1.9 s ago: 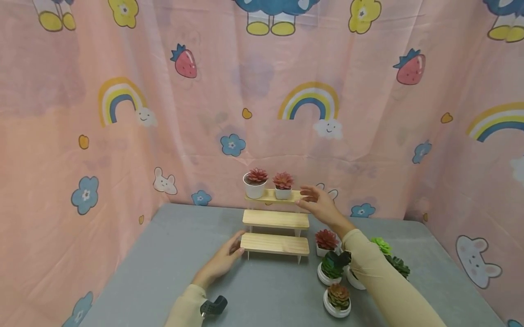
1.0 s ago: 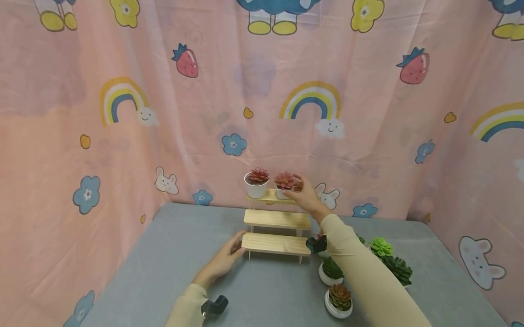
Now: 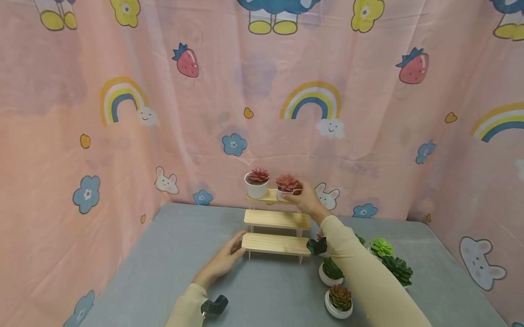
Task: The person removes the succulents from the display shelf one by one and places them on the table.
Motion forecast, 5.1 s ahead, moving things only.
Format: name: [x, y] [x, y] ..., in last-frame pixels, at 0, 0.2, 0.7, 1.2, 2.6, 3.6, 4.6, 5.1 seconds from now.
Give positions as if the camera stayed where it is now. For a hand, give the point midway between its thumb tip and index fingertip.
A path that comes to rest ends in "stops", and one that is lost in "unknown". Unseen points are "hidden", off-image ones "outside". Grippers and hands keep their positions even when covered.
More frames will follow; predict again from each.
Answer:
pink succulent in small white pot: [287, 187] [287, 188] [298, 190] [303, 192] [348, 246] [363, 281] [375, 305] [374, 306]
right hand: [292, 187] [293, 188] [302, 192] [308, 193] [351, 243] [371, 280] [376, 300] unknown

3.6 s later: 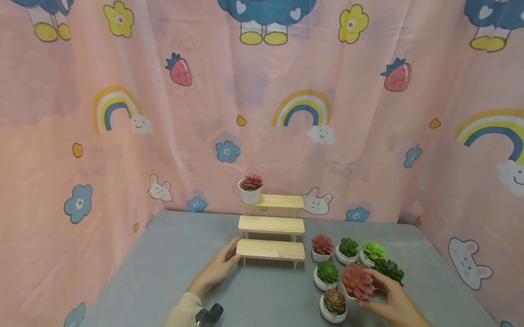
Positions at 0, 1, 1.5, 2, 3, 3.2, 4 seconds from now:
pink succulent in small white pot: [356, 283] [368, 306] [368, 306] [368, 307] [365, 311] stops
right hand: [364, 282] [369, 302] unknown

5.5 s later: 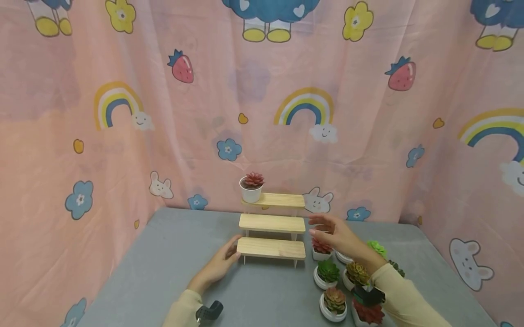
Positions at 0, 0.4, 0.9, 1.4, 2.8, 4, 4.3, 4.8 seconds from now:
red succulent in round white pot: [252, 187] [252, 187] [252, 187] [252, 187] [251, 189] [263, 186] [268, 190] [281, 193]
right hand: [316, 223] [304, 214] [290, 200] [280, 192] [260, 182] [272, 183] [276, 186] [290, 190]

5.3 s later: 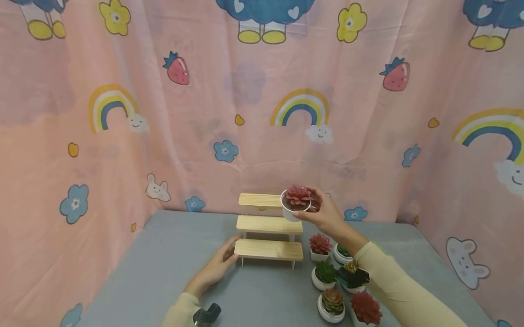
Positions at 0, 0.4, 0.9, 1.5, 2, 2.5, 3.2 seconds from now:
red succulent in round white pot: [296, 202] [315, 209] [335, 221] [352, 234] [361, 241] [372, 246] [382, 259]
right hand: [305, 198] [323, 206] [342, 216] [360, 228] [369, 234] [380, 241] [391, 253]

